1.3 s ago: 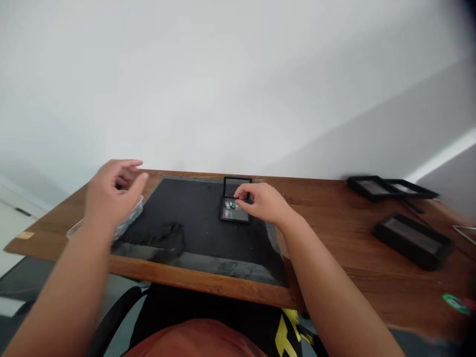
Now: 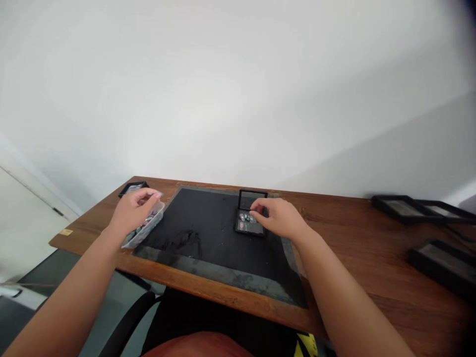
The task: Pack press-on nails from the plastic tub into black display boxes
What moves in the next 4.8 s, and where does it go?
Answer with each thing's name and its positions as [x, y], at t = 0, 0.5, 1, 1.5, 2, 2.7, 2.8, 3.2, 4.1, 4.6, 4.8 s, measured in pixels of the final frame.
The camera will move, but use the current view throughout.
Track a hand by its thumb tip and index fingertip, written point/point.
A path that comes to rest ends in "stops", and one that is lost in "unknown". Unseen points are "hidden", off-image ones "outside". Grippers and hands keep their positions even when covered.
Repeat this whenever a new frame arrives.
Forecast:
dark green press-on nail: [159, 195] [235, 210] [240, 219] [254, 226] [254, 226] [254, 226] [254, 226] [254, 226] [257, 227] stops
left hand: [161, 196]/[160, 198] [236, 208]/[231, 214] [240, 219]/[236, 227] [236, 206]/[239, 207] [234, 206]/[238, 204] [238, 214]/[240, 218] [239, 216]/[237, 225] [241, 220]/[237, 224] [242, 220]/[240, 224] [239, 228]/[239, 226] [238, 228]/[240, 227]
right hand: [254, 212]/[253, 213] [241, 219]/[235, 205] [241, 224]/[237, 218] [259, 231]/[254, 225] [258, 231]/[253, 225] [258, 232]/[253, 225] [257, 232]/[253, 225] [257, 231]/[253, 225] [261, 220]/[258, 214] [262, 233]/[259, 231] [264, 234]/[262, 231]

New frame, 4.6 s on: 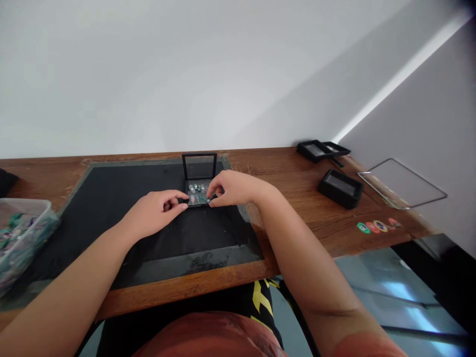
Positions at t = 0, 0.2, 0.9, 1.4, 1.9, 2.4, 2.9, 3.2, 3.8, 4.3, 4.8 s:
black display box with clear hinged lid: [199, 185] [199, 185] [199, 185] [199, 185] [199, 185] [199, 185] [199, 185] [199, 185] [201, 187] [197, 196] [194, 198]
left hand: [187, 205]/[188, 202] [187, 206]/[189, 202] [187, 204]/[188, 197] [190, 200]/[185, 192] [192, 202]/[190, 197] [190, 203]/[191, 202] [195, 205]/[195, 205] [192, 203]/[191, 206] [191, 208]/[176, 173] [191, 210]/[169, 164] [192, 212]/[177, 172]
right hand: [214, 204]/[211, 201] [217, 203]/[214, 200] [218, 201]/[211, 196] [217, 200]/[212, 194] [217, 201]/[211, 195] [213, 202]/[210, 196] [213, 202]/[210, 197] [213, 203]/[211, 195] [215, 150]/[209, 154] [205, 178]/[213, 180] [212, 213]/[213, 202]

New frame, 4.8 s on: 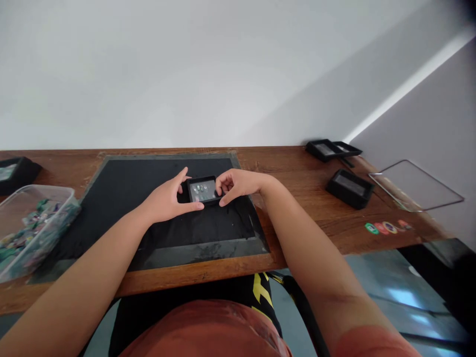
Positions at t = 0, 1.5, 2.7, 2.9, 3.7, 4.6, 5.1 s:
left hand: [201, 205]/[187, 166] [206, 217]/[199, 168] [202, 217]/[200, 175] [203, 220]/[201, 173] unknown
right hand: [221, 206]/[221, 196] [231, 210]/[230, 207] [227, 208]/[231, 204] [227, 211]/[231, 207] [227, 206]/[231, 203] [217, 172]/[219, 168] [209, 202]/[233, 197]

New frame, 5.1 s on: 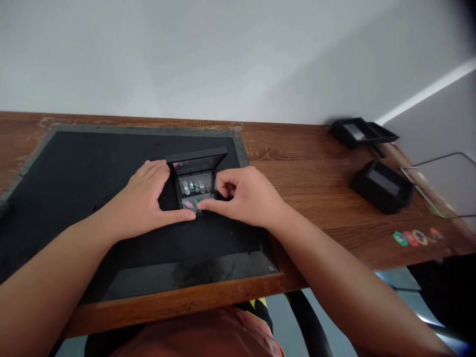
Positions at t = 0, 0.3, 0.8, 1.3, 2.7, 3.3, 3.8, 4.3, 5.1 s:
left hand: [192, 213]/[182, 172] [192, 215]/[182, 169] [189, 199]/[181, 179] [188, 198]/[182, 161] [181, 187]/[184, 171] [182, 187]/[185, 172] [182, 189]/[178, 156] [185, 188]/[163, 133] unknown
right hand: [199, 204]/[234, 198] [193, 204]/[222, 200] [201, 206]/[223, 200] [211, 208]/[225, 204] [212, 207]/[204, 209] [206, 211]/[203, 203] [208, 206]/[204, 198] [214, 205]/[210, 196] [227, 206]/[230, 208]

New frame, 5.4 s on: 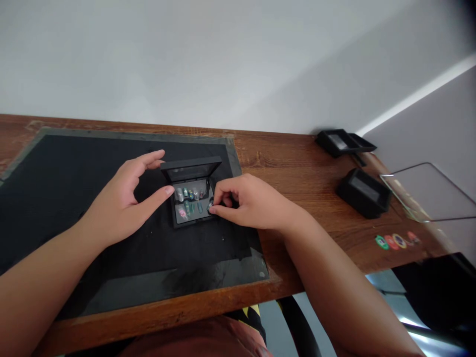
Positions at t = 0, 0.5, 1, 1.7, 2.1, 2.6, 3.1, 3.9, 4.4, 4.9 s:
dark green press-on nail: [210, 205] [211, 204] [216, 208] [208, 207] [204, 202] [202, 206] [207, 204] [205, 211] [201, 210] [199, 209]
left hand: [172, 187]/[164, 152] [171, 189]/[167, 157] [173, 192]/[173, 167] [172, 194]/[174, 170] [172, 195]/[175, 171] [172, 195]/[175, 173] [172, 195]/[176, 172] [174, 196]/[176, 173] [168, 190]/[173, 174] [166, 188]/[172, 175]
right hand: [215, 210]/[219, 209] [213, 208]/[217, 207] [227, 208]/[224, 211] [210, 211]/[209, 205] [210, 200]/[197, 193] [212, 198]/[198, 203] [219, 200]/[207, 203] [208, 215]/[214, 216] [207, 211]/[200, 209] [205, 213]/[200, 207]

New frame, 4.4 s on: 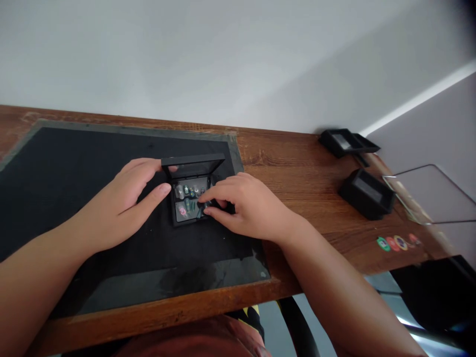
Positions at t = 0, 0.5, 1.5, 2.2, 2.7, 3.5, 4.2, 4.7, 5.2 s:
black display box with clear hinged lid: [193, 192] [193, 192] [189, 191] [191, 192] [194, 194] [193, 197] [194, 203] stops
left hand: [169, 187]/[174, 170] [166, 184]/[173, 171] [171, 185]/[170, 155] [165, 185]/[159, 146] [165, 180]/[172, 168] [183, 218]/[181, 159] [179, 235]/[181, 165] [187, 228]/[186, 169] [185, 234]/[186, 172]
right hand: [208, 209]/[201, 207] [206, 211]/[201, 204] [201, 206]/[197, 198] [209, 208]/[205, 199] [219, 174]/[233, 178] [214, 216]/[221, 211] [215, 227]/[218, 222] [216, 230]/[219, 227] [214, 228]/[217, 221]

